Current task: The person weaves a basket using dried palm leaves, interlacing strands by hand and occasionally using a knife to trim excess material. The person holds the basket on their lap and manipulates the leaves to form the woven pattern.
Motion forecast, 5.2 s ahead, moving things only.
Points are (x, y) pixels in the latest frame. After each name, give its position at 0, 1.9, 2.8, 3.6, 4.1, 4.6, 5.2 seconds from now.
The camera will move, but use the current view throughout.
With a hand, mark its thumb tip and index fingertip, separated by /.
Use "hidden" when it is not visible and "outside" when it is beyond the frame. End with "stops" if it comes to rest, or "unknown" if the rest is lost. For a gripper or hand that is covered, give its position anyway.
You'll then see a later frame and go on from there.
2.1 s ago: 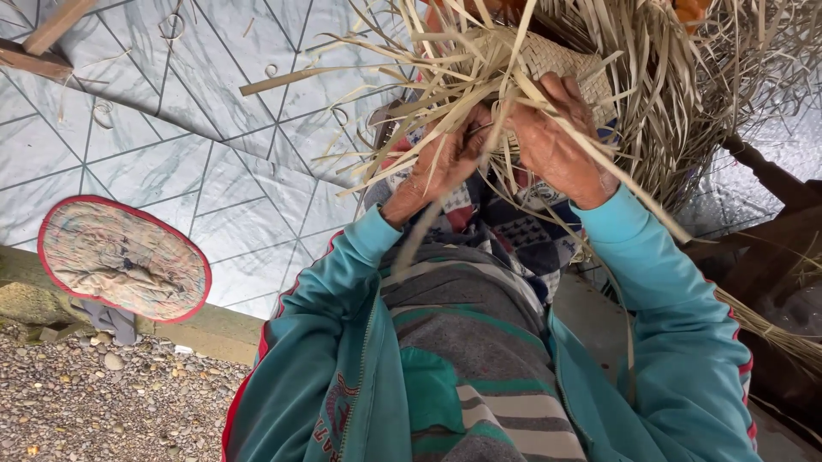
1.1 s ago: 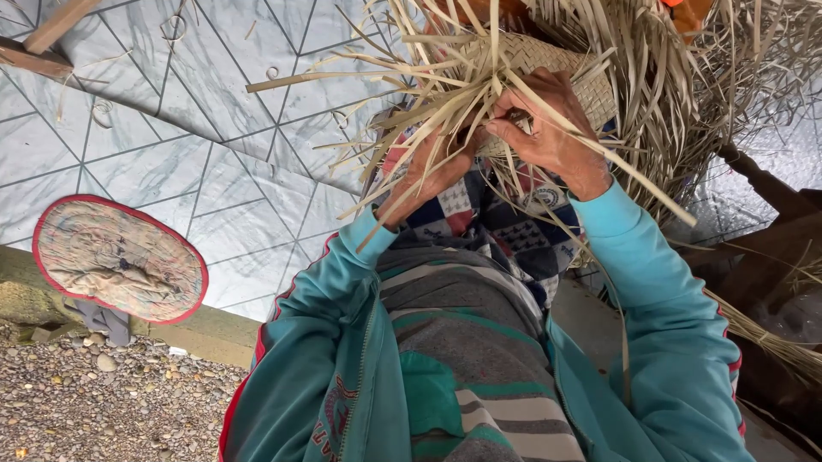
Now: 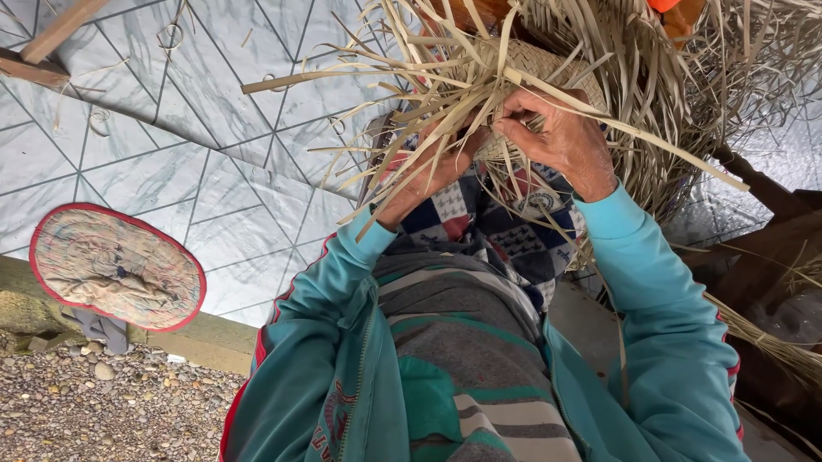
partly woven palm leaf basket: (527, 80) (537, 97) (535, 103) (507, 139) (504, 125) stops
left hand: (486, 136)/(488, 94) (496, 120)/(494, 128) (483, 131)/(481, 124) (472, 167)/(449, 182) (465, 160)/(480, 160) (459, 155)/(475, 163) (468, 149)/(467, 169)
right hand: (501, 125)/(500, 123) (507, 177)/(504, 177) (534, 184)/(553, 197) (462, 134)/(453, 119) (491, 164)/(472, 152) (486, 165)/(482, 161) (493, 193)/(482, 181)

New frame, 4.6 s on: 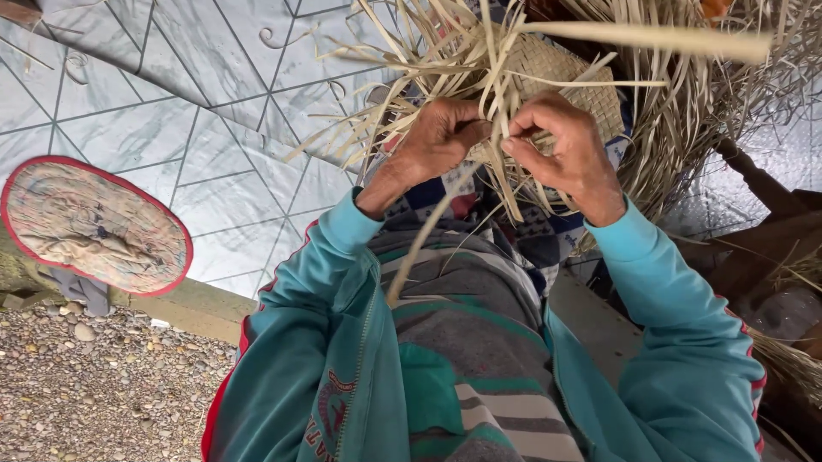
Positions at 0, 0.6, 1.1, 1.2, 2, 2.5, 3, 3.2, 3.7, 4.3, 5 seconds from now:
partly woven palm leaf basket: (539, 87) (542, 90) (545, 88) (547, 89) (559, 103) (545, 101) (548, 98) (549, 97) (547, 97) (543, 99) (547, 86)
left hand: (481, 125)/(499, 135) (497, 118)/(492, 141) (500, 129)/(498, 143) (496, 127)/(499, 141) (511, 135)/(506, 143) (473, 131)/(477, 144) (489, 157)/(495, 140) (494, 152)/(496, 143) (503, 145)/(498, 143) (499, 142)/(500, 145) (493, 145)/(490, 155)
right hand: (511, 139)/(507, 134) (516, 169)/(507, 155) (528, 183)/(518, 197) (532, 190)/(525, 211) (489, 210)/(484, 179) (512, 193)/(504, 179) (505, 167)/(506, 151) (504, 146)/(509, 143) (516, 167)/(519, 164) (576, 76)/(601, 79) (512, 126)/(506, 120)

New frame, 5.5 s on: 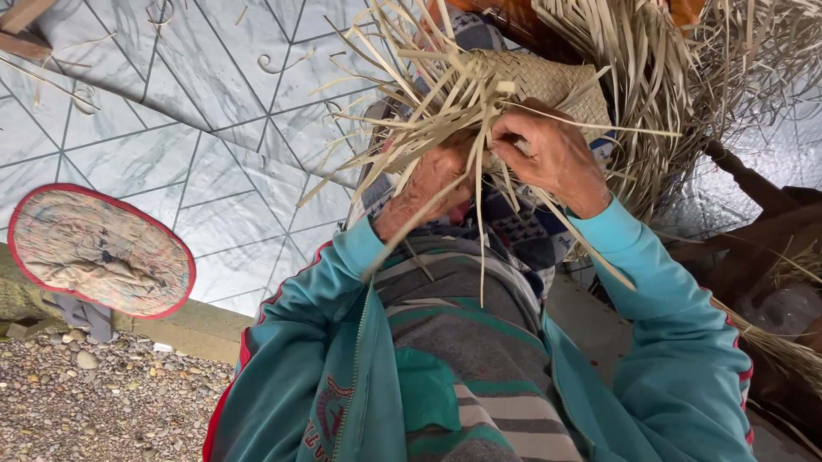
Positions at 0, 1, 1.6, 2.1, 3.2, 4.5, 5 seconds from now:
partly woven palm leaf basket: (527, 92) (538, 98) (532, 98) (528, 99) (535, 112) (532, 107) (537, 100)
left hand: (475, 157)/(476, 166) (501, 143)/(503, 140) (496, 139)/(505, 142) (502, 145)/(516, 138) (504, 141)/(507, 147) (502, 149)/(500, 162) (521, 121)/(516, 138)
right hand: (496, 149)/(492, 144) (525, 149)/(519, 140) (507, 147)/(506, 141) (508, 132)/(503, 119) (515, 227)/(510, 224) (514, 145)/(512, 140) (521, 108)/(524, 108)

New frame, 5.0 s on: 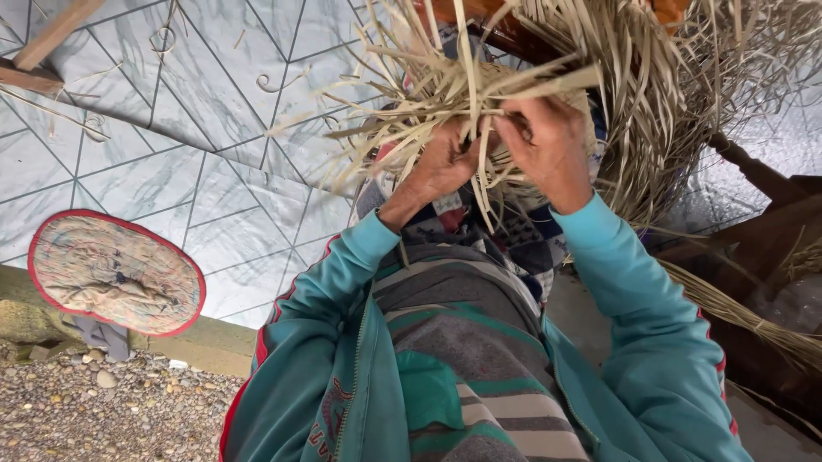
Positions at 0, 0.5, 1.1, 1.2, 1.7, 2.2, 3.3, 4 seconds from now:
partly woven palm leaf basket: (514, 109) (526, 109) (504, 99) (506, 103) (512, 114) (495, 103) (497, 107) (499, 91)
left hand: (500, 131)/(497, 146) (500, 114)/(504, 111) (486, 123)/(485, 134) (480, 118)/(485, 131) (474, 147)/(474, 135) (478, 153)/(486, 144) (474, 149)/(466, 150) (490, 131)/(487, 128)
right hand: (499, 118)/(502, 118) (790, 234)/(763, 255) (501, 139)/(502, 138) (495, 158)/(503, 158) (550, 238)/(531, 241) (506, 125)/(490, 104) (534, 3)/outside (498, 131)/(495, 113)

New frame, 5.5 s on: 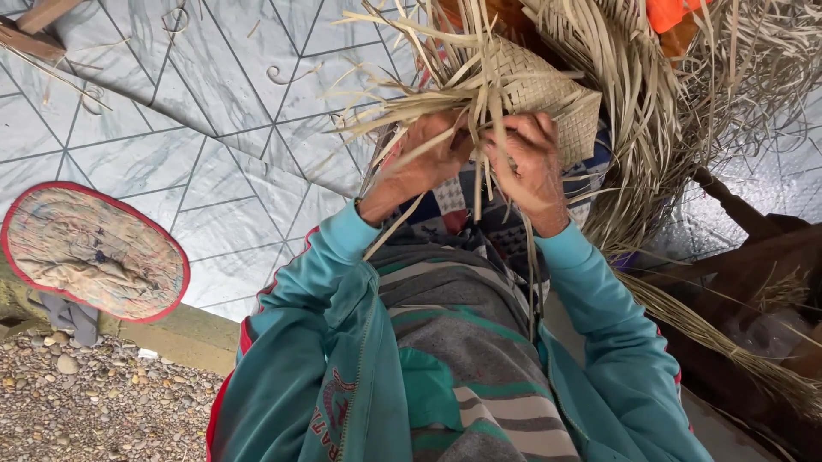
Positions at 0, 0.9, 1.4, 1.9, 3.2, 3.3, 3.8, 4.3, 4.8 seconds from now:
partly woven palm leaf basket: (520, 98) (517, 100) (534, 100) (540, 98) (548, 105) (549, 110) (549, 127) (550, 123) (565, 100)
left hand: (478, 131)/(462, 138) (447, 123)/(449, 123) (503, 184)/(529, 168) (526, 179)/(528, 166) (522, 187)/(527, 180) (524, 190)/(527, 183) (509, 170)/(525, 158) (508, 152)/(516, 140) (518, 143)/(525, 139)
right hand: (486, 144)/(485, 134) (468, 181)/(485, 180) (507, 172)/(508, 164) (536, 170)/(534, 167) (529, 195)/(523, 191) (528, 200)/(522, 191) (488, 216)/(485, 213) (484, 208)/(483, 208) (534, 263)/(521, 259)

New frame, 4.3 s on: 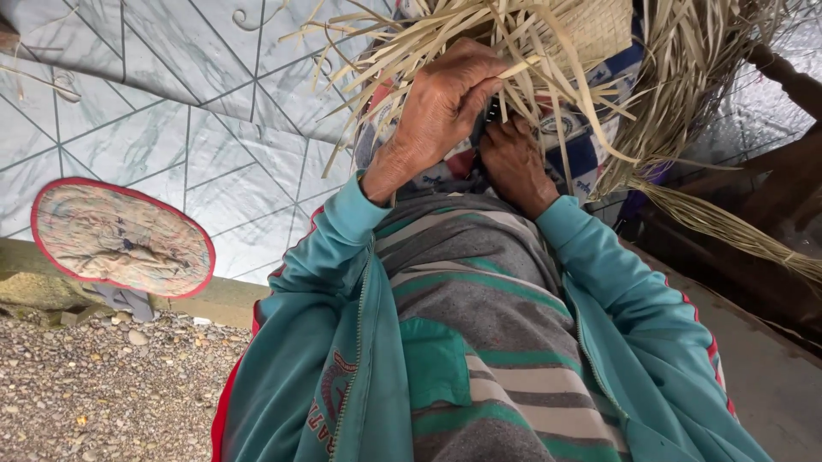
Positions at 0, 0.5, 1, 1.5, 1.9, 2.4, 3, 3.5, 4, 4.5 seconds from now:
partly woven palm leaf basket: (552, 31) outside outside outside outside outside outside outside outside outside
flat palm weaving with long loose strands: (681, 19) (681, 19) outside outside outside outside outside outside outside outside
left hand: (501, 81)/(511, 62) (513, 65)/(521, 59) (532, 47)/(523, 58) (529, 33)/(540, 26) (518, 43)/(530, 32) (544, 19)/(554, 11) outside outside/(540, 39) (528, 69)/(548, 61) (526, 59)/(550, 41)
right hand: (488, 146)/(487, 145) (543, 217)/(527, 214) outside outside outside outside (638, 208)/(622, 179) (677, 187)/(646, 180) outside outside

